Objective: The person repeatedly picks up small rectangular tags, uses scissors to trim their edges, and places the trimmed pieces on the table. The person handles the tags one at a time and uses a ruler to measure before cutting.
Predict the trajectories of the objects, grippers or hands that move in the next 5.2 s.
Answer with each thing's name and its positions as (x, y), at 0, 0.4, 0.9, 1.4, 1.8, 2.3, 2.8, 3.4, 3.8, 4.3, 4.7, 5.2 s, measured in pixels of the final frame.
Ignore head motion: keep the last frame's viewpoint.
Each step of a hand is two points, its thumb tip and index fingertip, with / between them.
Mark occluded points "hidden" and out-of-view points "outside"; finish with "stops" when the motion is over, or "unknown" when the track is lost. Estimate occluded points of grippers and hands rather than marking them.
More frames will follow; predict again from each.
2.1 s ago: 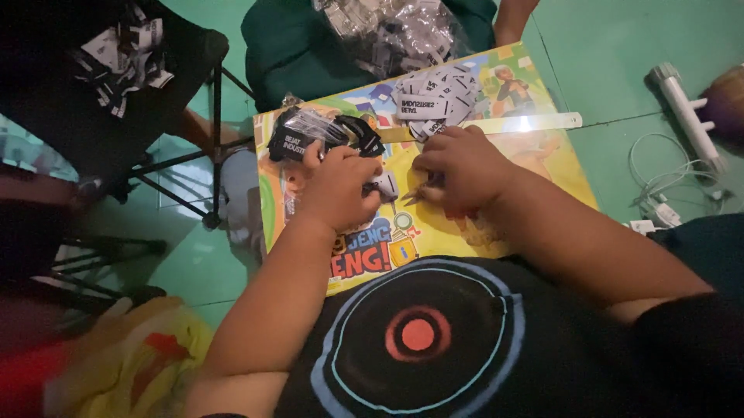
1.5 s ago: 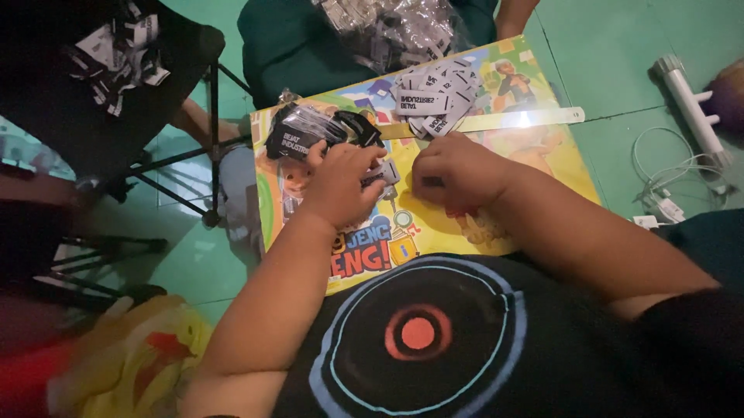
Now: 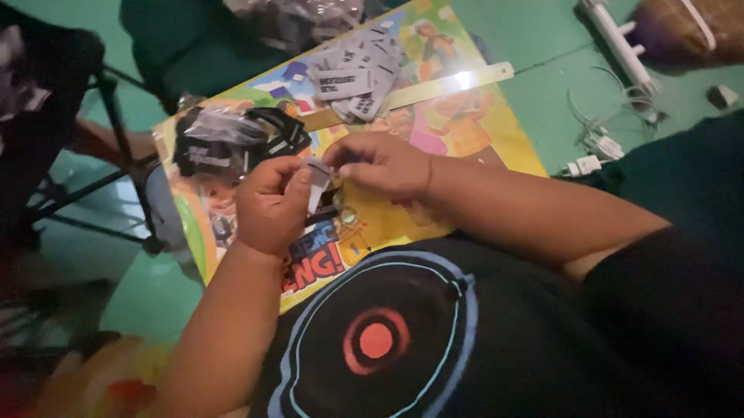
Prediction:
small thread snips: hidden hidden (366, 149) (367, 138) (370, 131) (364, 155) (345, 169) (335, 169) hidden hidden hidden hidden
white printed fabric tag: (317, 183) (317, 181) (328, 181) (322, 155) (328, 161) (321, 168) (312, 189) (326, 198) (326, 187) (330, 193) stops
left hand: (302, 169)/(303, 162) (310, 163)/(311, 160) (331, 180)/(320, 163) (304, 160)/(297, 154) (291, 159)/(303, 160) (291, 157)/(298, 155) (309, 170)/(307, 160) (317, 169)/(321, 171) (297, 159)/(307, 160) (316, 163)/(314, 158) stops
right hand: (339, 171)/(325, 165) (342, 166)/(332, 173) (339, 161)/(339, 156) (343, 153)/(344, 155) (340, 145)/(343, 151) (340, 173)/(344, 170) (350, 171)/(338, 185) (336, 174)/(334, 185) (332, 164)/(343, 182) (327, 173)/(341, 187) (328, 171)/(342, 187) (326, 164)/(339, 184)

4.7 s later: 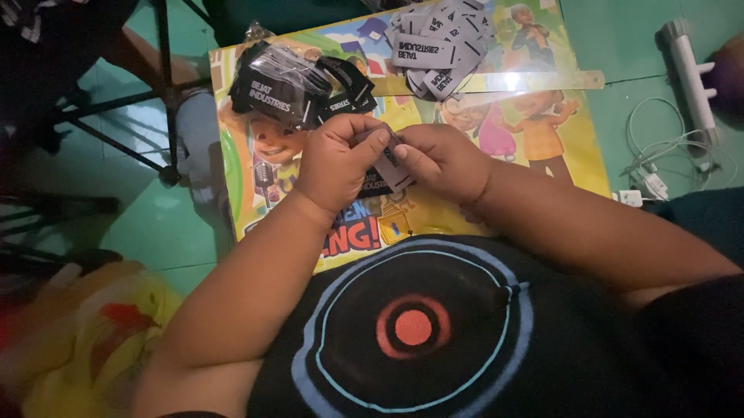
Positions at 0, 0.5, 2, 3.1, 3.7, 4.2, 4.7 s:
small thread snips: hidden hidden (423, 134) (423, 136) (421, 136) (411, 132) (416, 151)
right hand: (397, 141)/(405, 161) (401, 133)/(405, 157) (413, 137)/(400, 126) (411, 139)/(399, 129) (413, 137)/(400, 127) (413, 125)/(401, 123) (392, 167)/(404, 149)

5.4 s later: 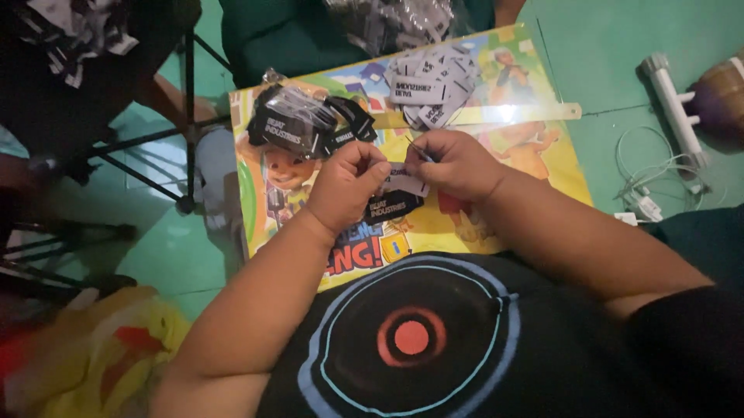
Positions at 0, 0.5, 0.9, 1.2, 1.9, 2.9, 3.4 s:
small thread snips: (424, 156) (432, 140) (435, 133) (437, 132) (437, 129) (422, 167) (429, 148)
white printed fabric tag: (402, 182) (400, 165) (400, 160) (401, 161) (401, 161) (396, 183) (403, 178)
left hand: (386, 162)/(382, 157) (379, 158)/(381, 155) (376, 153)/(378, 150) (372, 149)/(379, 145) (372, 155)/(376, 151) (404, 180)/(400, 174) (396, 175)/(396, 169)
right hand: (410, 169)/(409, 163) (412, 158)/(414, 154) (417, 150)/(420, 149) (419, 149)/(420, 147) (421, 149)/(423, 148) (411, 174)/(406, 170) (418, 160)/(413, 162)

